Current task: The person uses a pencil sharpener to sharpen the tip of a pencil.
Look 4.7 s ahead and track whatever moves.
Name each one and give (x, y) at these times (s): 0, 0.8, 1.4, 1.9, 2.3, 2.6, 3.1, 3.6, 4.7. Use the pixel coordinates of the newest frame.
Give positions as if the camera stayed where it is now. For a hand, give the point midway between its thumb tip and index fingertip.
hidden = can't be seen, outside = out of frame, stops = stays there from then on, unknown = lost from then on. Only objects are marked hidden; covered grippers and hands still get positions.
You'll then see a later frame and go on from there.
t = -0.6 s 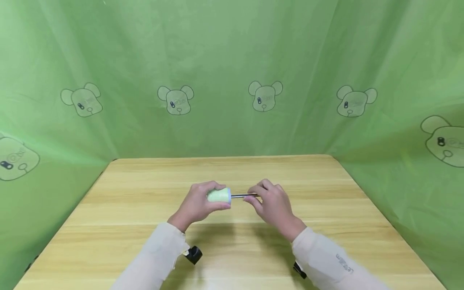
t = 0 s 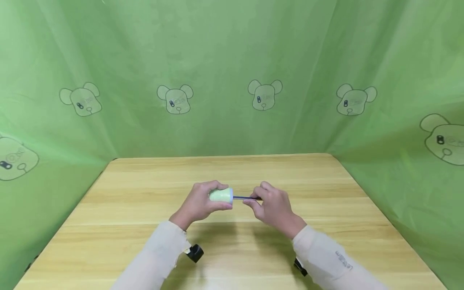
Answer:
light green pencil sharpener with blue cap: (221, 195) (222, 195) (226, 200) (227, 201) (227, 201) (228, 203) (218, 198) (215, 197) (209, 209)
dark striped pencil: (249, 198) (251, 198) (253, 200) (254, 200) (254, 201) (255, 203) (259, 198) (264, 195) (276, 208)
left hand: (242, 196) (243, 197) (246, 203) (249, 202) (248, 202) (250, 204) (240, 200) (235, 197) (224, 208)
right hand: (259, 201) (261, 201) (260, 203) (260, 202) (261, 203) (263, 205) (273, 200) (275, 198) (285, 203)

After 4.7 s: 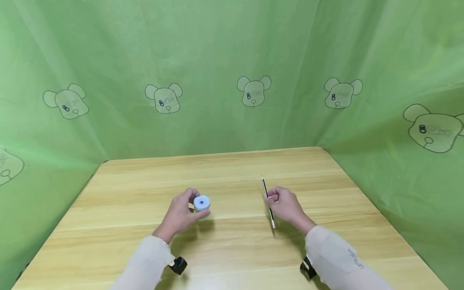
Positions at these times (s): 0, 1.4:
light green pencil sharpener with blue cap: (202, 206) (205, 219)
dark striped pencil: (268, 202) (264, 220)
left hand: (217, 205) (219, 217)
right hand: (277, 197) (273, 218)

